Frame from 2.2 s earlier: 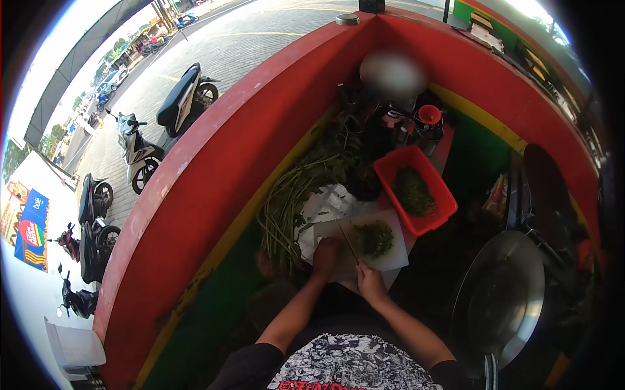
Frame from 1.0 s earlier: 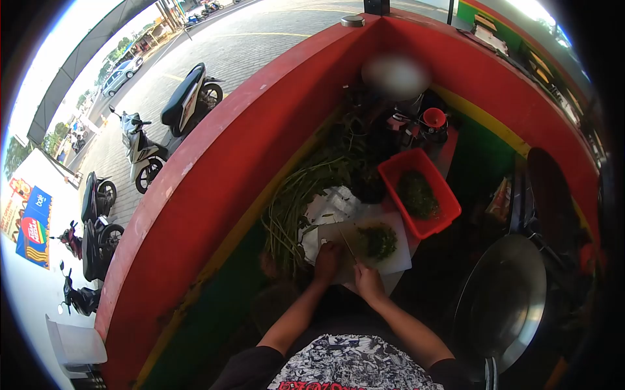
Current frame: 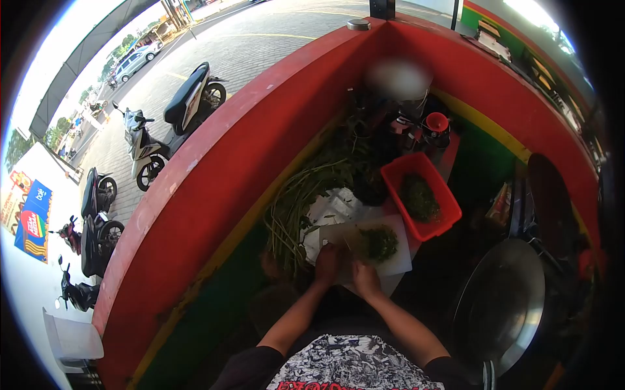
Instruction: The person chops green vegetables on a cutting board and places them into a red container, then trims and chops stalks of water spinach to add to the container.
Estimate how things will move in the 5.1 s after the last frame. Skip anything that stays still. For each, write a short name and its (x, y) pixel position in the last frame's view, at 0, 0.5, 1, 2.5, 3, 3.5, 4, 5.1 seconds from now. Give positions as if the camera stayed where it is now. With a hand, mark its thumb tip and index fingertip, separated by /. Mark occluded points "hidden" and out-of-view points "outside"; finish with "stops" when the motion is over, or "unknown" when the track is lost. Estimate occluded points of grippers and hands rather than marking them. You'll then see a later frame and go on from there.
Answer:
kitchen knife: (349, 250) (346, 244) (344, 243) (342, 249) (343, 253) (343, 253) (369, 246) (388, 268)
left hand: (339, 250)/(341, 243) (338, 252)/(341, 246) (338, 252)/(340, 246) (340, 253)/(340, 248) (339, 252)/(339, 248) (339, 253)/(338, 249) (354, 242)/(353, 239) (362, 246)/(373, 236)
right hand: (353, 262)/(354, 255) (351, 260)/(351, 254) (350, 257)/(350, 251) (348, 262)/(349, 259) (348, 264)/(348, 260) (351, 269)/(351, 261) (373, 266)/(374, 259) (399, 288)/(406, 278)

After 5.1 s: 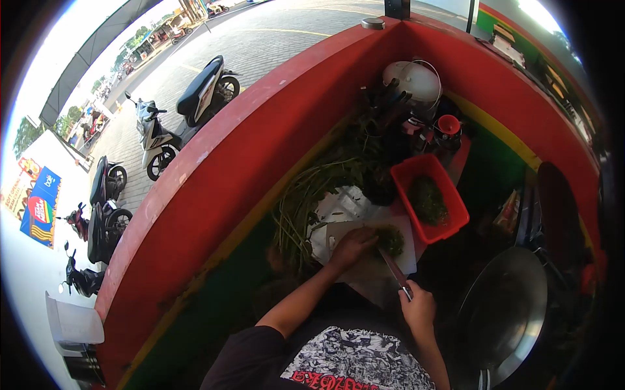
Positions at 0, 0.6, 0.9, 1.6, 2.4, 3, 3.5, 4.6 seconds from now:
kitchen knife: (393, 268) (398, 267) (395, 265) (392, 267) (338, 217) (333, 214) (350, 215) (353, 219)
left hand: (367, 245)/(379, 236) (307, 242)/(317, 232) (296, 239)/(304, 234) (314, 222)/(319, 217) (324, 234)/(334, 226) (316, 226)/(323, 218) (293, 203)/(299, 193) (292, 224)/(297, 213)
right hand: (402, 290)/(410, 280) (405, 288)/(412, 279) (402, 287)/(409, 277) (399, 288)/(406, 279) (337, 229)/(346, 226) (330, 227)/(333, 235) (352, 240)/(355, 243) (357, 245)/(360, 240)

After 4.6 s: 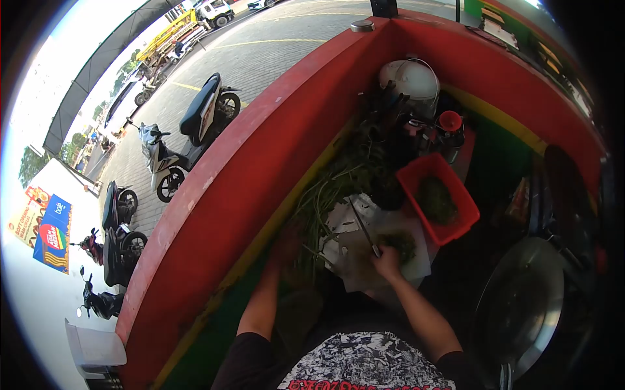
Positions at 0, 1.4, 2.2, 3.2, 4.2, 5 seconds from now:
kitchen knife: (363, 228) outside (317, 84) (379, 266) (422, 259) (423, 265)
bunch of thin water spinach stalks: hidden (288, 108) (283, 245) (333, 266) hidden hidden
left hand: (304, 238)/(307, 227) (320, 204)/(313, 188) (273, 222)/(307, 223) (332, 260)/(339, 262) (337, 210)/(332, 195) (353, 239)/(331, 231)
right hand: (369, 254)/(373, 248) outside (354, 169)/(354, 159) (382, 280)/(387, 284) (425, 277)/(430, 279) (414, 285)/(426, 284)

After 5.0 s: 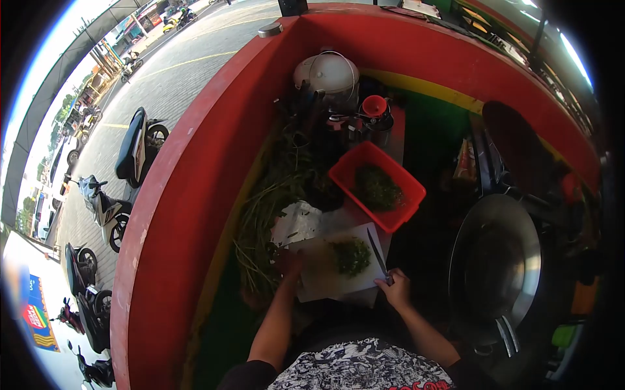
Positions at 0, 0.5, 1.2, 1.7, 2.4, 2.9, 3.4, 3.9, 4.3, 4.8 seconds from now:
kitchen knife: (379, 256) (379, 256) (371, 234) (380, 193) (375, 191) (367, 187) (380, 199) (379, 197) (379, 191) (375, 186)
white cutting board: (339, 262) (335, 260) (322, 252) (330, 221) (349, 198) (354, 195) (357, 194) (350, 195) stops
pile of chopped greens: (351, 256) (348, 254) (334, 243) (342, 207) (379, 180) hidden hidden hidden hidden hidden
left hand: (302, 248)/(279, 246) (292, 249)/(286, 235) (275, 248)/(275, 237) (286, 228)/(278, 214) (321, 205)/(312, 194) (327, 199)/(317, 188) (329, 195)/(321, 186) (320, 197)/(311, 186) stops
right hand: (376, 279)/(388, 273) (375, 280)/(383, 274) (371, 264)/(384, 262) (385, 223)/(394, 227) (386, 204)/(392, 210) (379, 200)/(383, 207) (395, 217)/(400, 224) (385, 209)/(391, 216) (389, 216)/(391, 203) (389, 217)/(387, 204)

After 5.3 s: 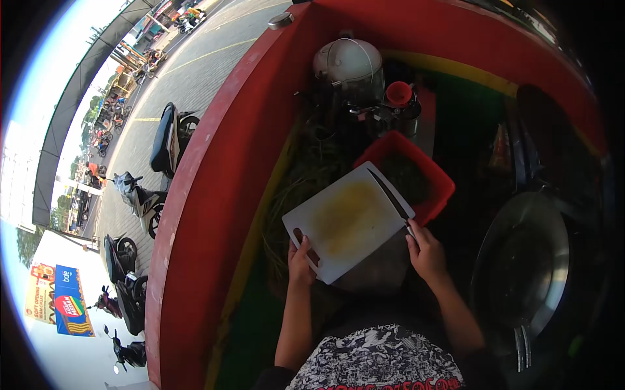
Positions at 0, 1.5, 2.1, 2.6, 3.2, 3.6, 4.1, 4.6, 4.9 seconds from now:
kitchen knife: (391, 198) (413, 188) (394, 206) (365, 212) (385, 243) (358, 229) (362, 227) stops
white cutting board: (347, 221) (360, 247) stops
bunch of thin water spinach stalks: hidden hidden hidden (349, 232) (353, 253) stops
leafy water spinach stalk: hidden hidden hidden hidden hidden hidden (280, 227) (244, 275) (215, 291)
left hand: (305, 235)/(303, 223) (274, 248)/(266, 246) (269, 240)/(265, 242) (310, 241)/(307, 240) (332, 257)/(333, 248) (334, 254)/(339, 248) (285, 230)/(286, 224) (212, 260)/(212, 251) (166, 279)/(161, 274)
right hand: (408, 235)/(410, 216) (417, 209)/(425, 214) (396, 219)/(403, 221) (361, 235)/(366, 236) (374, 262)/(385, 265) (361, 254)/(368, 244) (369, 248)/(375, 241) stops

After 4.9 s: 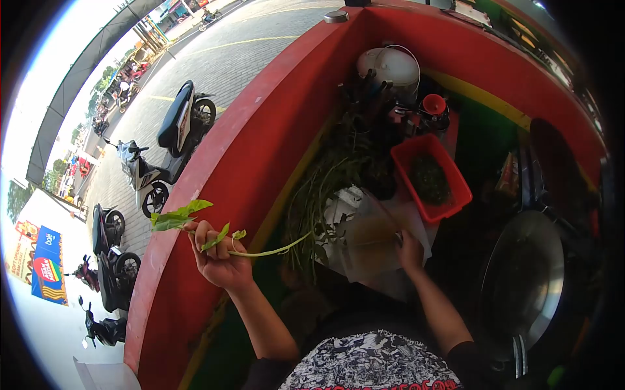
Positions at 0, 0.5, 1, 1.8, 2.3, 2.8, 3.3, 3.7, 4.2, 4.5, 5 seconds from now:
kitchen knife: (387, 216) (388, 200) (384, 206) (382, 227) (377, 225) (404, 220) (414, 207) (424, 201) (409, 253) (398, 259) (404, 248)
bunch of thin water spinach stalks: (371, 246) (371, 246) (358, 248) (356, 245) (368, 226) (364, 230) (375, 221) (378, 232) (390, 237) stops
leafy water spinach stalk: (252, 254) (286, 225) (272, 242) (320, 261) (373, 216) (364, 223) (379, 219) (381, 231) (393, 237) stops
left hand: (190, 234)/(187, 225) (222, 199)/(224, 193) (201, 243)/(218, 241) (268, 262)/(259, 265) (365, 220)/(365, 223) (357, 216)/(366, 216) (364, 225)/(366, 224) (371, 238)/(374, 230) (378, 239)/(382, 232) (380, 243)/(383, 238) (383, 242)/(384, 237)
right hand: (396, 241)/(401, 231) (382, 224)/(390, 228) (362, 235)/(363, 241) (360, 236)/(356, 239) (356, 252)/(358, 257) (369, 244)/(376, 250) (381, 222)/(388, 233) (396, 227)/(405, 232) (405, 268)/(410, 275) (396, 273)/(398, 280) (403, 260)/(407, 266)

